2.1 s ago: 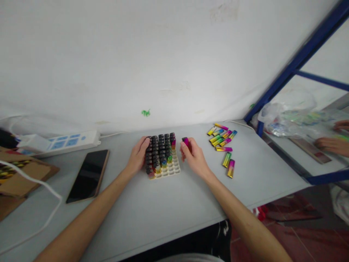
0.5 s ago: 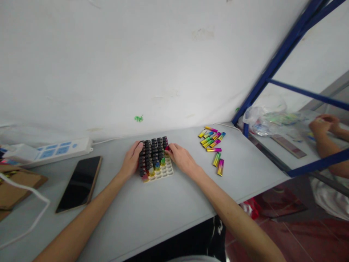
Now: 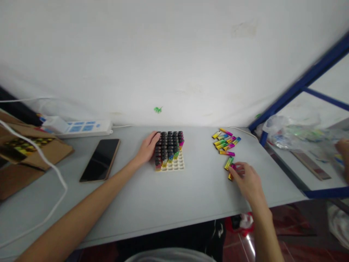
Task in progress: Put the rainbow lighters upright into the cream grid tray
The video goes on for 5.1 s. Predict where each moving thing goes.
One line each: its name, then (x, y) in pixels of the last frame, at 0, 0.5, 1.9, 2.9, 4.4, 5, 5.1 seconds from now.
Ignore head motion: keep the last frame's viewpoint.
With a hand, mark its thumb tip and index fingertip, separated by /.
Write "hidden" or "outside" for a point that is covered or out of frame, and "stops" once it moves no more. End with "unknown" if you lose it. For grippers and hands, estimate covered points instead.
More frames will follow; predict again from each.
magenta-gold lighter: (232, 172) (230, 148) (187, 148) (181, 146) stops
magenta-gold lighter: (227, 154) (227, 154) (227, 154) (227, 154) (211, 134) (202, 139) (203, 141)
right hand: (232, 165)/(236, 165) (227, 149)/(227, 146) (186, 143)/(187, 150) (198, 146)/(197, 147) (213, 127)/(209, 129) (199, 137)/(197, 140) (201, 139)/(200, 140)

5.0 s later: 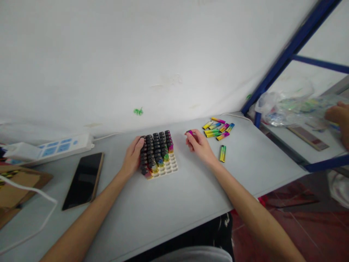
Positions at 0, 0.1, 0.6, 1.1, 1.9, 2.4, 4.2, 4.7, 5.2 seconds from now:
magenta-gold lighter: (191, 135) (194, 136) (208, 141) (209, 141) (186, 155) (182, 156) stops
green-gold lighter: (222, 153) (222, 153) (222, 153) (222, 153) (210, 174) (205, 174) stops
silver-gold lighter: (208, 124) (208, 124) (208, 124) (208, 124) (185, 128) stops
right hand: (186, 134)/(186, 137) (190, 135)/(189, 136) (206, 137)/(207, 137) (229, 111)/(226, 111) (203, 132)/(197, 129) (201, 136)/(203, 133) unknown

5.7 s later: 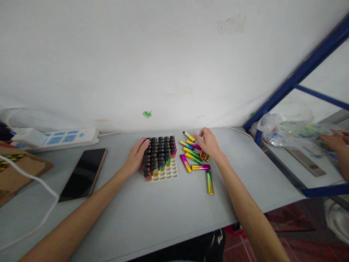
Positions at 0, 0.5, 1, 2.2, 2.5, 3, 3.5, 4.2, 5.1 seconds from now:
silver-gold lighter: (189, 136) (189, 127) (190, 145) (161, 169) (158, 175) (156, 175) stops
right hand: (195, 134)/(199, 137) (183, 129)/(185, 133) (185, 142)/(192, 155) (162, 171)/(165, 171) (160, 179)/(162, 176) (155, 179)/(161, 178) (158, 185)/(162, 178) (189, 155)/(189, 155) (188, 148)/(190, 148)

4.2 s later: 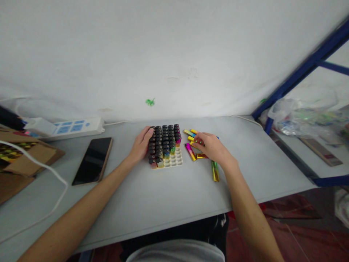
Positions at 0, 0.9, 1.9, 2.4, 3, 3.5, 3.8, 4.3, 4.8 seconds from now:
blue-gold lighter: (190, 133) (190, 133) (192, 134) (194, 140) (176, 148) (170, 156) (169, 156) stops
right hand: (194, 143)/(194, 143) (192, 137)/(195, 137) (192, 128)/(188, 130) (191, 131)/(194, 147) (179, 149)/(179, 149) (167, 156)/(178, 161) (166, 157)/(175, 161) (166, 160)/(173, 158) (193, 137)/(193, 144)

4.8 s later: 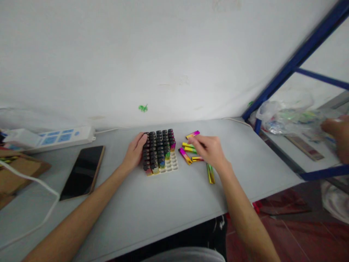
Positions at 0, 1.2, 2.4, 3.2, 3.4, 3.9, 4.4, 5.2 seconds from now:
green-gold lighter: (210, 173) (210, 173) (202, 157) (187, 148) (180, 150) (170, 156) stops
magenta-gold lighter: (193, 135) (193, 135) (193, 135) (193, 135) (193, 135) (193, 135) (193, 135) (189, 127)
right hand: (187, 141)/(188, 148) (210, 137)/(212, 138) (197, 147)/(198, 159) (182, 150)/(182, 155) (175, 147)/(180, 154) (169, 162)/(173, 161) (184, 147)/(187, 150) (184, 125)/(188, 126)

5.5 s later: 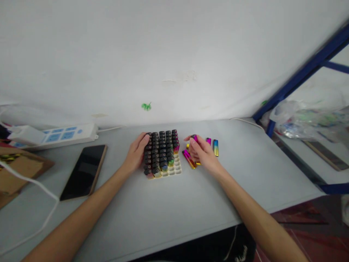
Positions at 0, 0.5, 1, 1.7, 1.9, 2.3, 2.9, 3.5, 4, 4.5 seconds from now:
magenta-gold lighter: (189, 159) (189, 159) (189, 159) (189, 159) (189, 159) (189, 159) (189, 159) (189, 159) (193, 144) (199, 144)
magenta-gold lighter: (195, 140) (197, 146) (188, 143) (181, 151) (180, 150) (178, 151) stops
right hand: (189, 140)/(187, 143) (188, 145)/(194, 155) (186, 144)/(182, 144) (179, 149)/(179, 148) (178, 150)/(178, 148) (177, 153)/(175, 150) (178, 155)/(176, 149) (190, 151)/(193, 150) (187, 146)/(188, 148) (190, 140)/(196, 153)

